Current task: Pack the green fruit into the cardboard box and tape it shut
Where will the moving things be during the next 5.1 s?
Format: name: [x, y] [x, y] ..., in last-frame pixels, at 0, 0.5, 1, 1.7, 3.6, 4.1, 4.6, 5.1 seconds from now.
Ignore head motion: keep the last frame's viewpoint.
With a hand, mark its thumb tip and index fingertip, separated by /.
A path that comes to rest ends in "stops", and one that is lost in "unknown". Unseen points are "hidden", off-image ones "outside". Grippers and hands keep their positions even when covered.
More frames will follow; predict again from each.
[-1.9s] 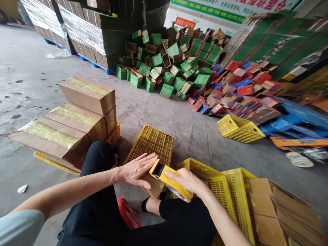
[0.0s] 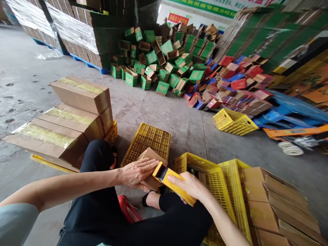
small brown cardboard box: [152, 169] [152, 170] [149, 168] [147, 164] [152, 170] [143, 168] [146, 172] [149, 172]
yellow tape dispenser: [174, 183] [176, 189] [179, 192] [175, 189] [169, 190] [170, 189] [161, 176] [157, 172]
left hand: [148, 191]/[159, 167] [147, 190]/[160, 169] [139, 190]/[154, 169] [148, 186]/[159, 167] [150, 168]/[154, 151] [139, 153]/[137, 162] [131, 151]/[133, 157] [141, 178]/[145, 158]
right hand: [167, 175]/[176, 189] [172, 183]/[180, 194] [173, 186]/[183, 195] [174, 182]/[176, 195] [163, 181]/[166, 192] [167, 180]/[172, 193] [157, 170]/[162, 179] [153, 168]/[158, 176]

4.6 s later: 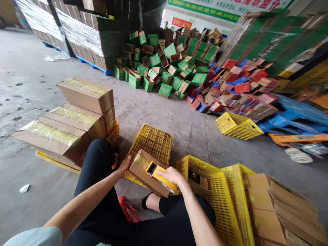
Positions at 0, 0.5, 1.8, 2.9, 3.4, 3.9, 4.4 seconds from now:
small brown cardboard box: [147, 173] [150, 173] [153, 171] [146, 166] [147, 166] [145, 162] [145, 162]
yellow tape dispenser: [162, 177] [158, 173] [173, 186] [170, 187] [170, 188] [164, 186] [170, 193]
left hand: [132, 151]/[134, 157] [142, 179]/[146, 159] [143, 184]/[150, 167] [145, 183]/[153, 165] [152, 187]/[160, 173] [147, 188]/[156, 168] [148, 192]/[158, 171]
right hand: [158, 171]/[163, 180] [154, 169]/[159, 177] [169, 179]/[175, 188] [168, 179]/[171, 191] [167, 179]/[171, 191] [161, 178]/[164, 189] [167, 184]/[169, 197]

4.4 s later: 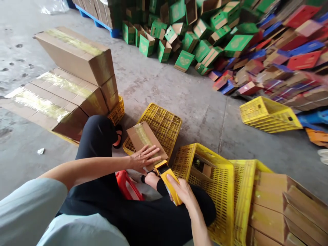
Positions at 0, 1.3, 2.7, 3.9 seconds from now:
small brown cardboard box: [147, 146] [148, 145] [152, 160] [153, 152]
yellow tape dispenser: [170, 182] [166, 181] [170, 170] [175, 180]
left hand: [147, 175]/[160, 158] [137, 122]/[136, 128] [148, 169]/[162, 144] [150, 179]/[167, 154]
right hand: [168, 173]/[168, 185] [166, 173]/[167, 185] [167, 161]/[173, 178] [173, 170]/[177, 186]

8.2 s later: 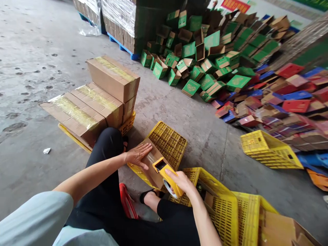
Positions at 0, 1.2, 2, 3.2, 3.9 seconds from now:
yellow tape dispenser: [168, 177] [170, 186] [176, 194] [182, 205] [186, 212]
left hand: [148, 167]/[153, 148] [146, 184]/[157, 163] [149, 191]/[161, 169] [155, 200]/[169, 182] [154, 200]/[168, 182]
right hand: [165, 168]/[167, 180] [168, 177]/[170, 189] [174, 185]/[176, 198] [180, 195]/[181, 208] [183, 202]/[187, 215]

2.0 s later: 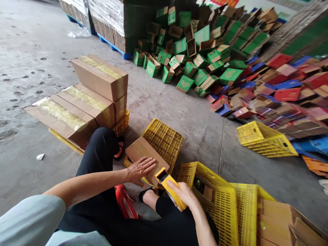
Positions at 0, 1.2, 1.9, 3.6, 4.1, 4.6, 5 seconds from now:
small brown cardboard box: [147, 161] [147, 161] [146, 161] hidden [152, 170] [155, 171] [157, 168]
yellow tape dispenser: [171, 189] [177, 198] [182, 205] [193, 201] [173, 186] [168, 182] [174, 191]
left hand: [145, 187]/[156, 165] [151, 196]/[164, 177] [150, 196]/[164, 177] unknown
right hand: [168, 180]/[171, 192] [175, 188]/[177, 201] [178, 195]/[183, 208] [190, 193]/[196, 208] [170, 179]/[178, 193] [164, 175]/[171, 187] [172, 182]/[177, 199]

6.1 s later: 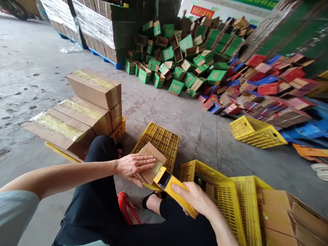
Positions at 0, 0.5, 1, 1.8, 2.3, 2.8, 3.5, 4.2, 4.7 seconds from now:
small brown cardboard box: [150, 164] [149, 163] [150, 161] [148, 165] [158, 179] [155, 176] stops
yellow tape dispenser: [175, 191] [174, 193] [189, 207] [170, 191] [180, 187] [172, 183] [163, 179] [168, 186] [172, 190]
left hand: [142, 186]/[155, 164] [147, 198]/[162, 168] [146, 189]/[160, 166] [147, 151]/[146, 150] [144, 154]/[150, 163] [145, 163]/[148, 155] [145, 182]/[149, 159] [146, 187]/[153, 165] [151, 195]/[160, 172]
right hand: [172, 184]/[179, 197] [171, 184]/[176, 197] [184, 199]/[188, 212] [166, 183]/[170, 195] [175, 179]/[184, 191] unknown

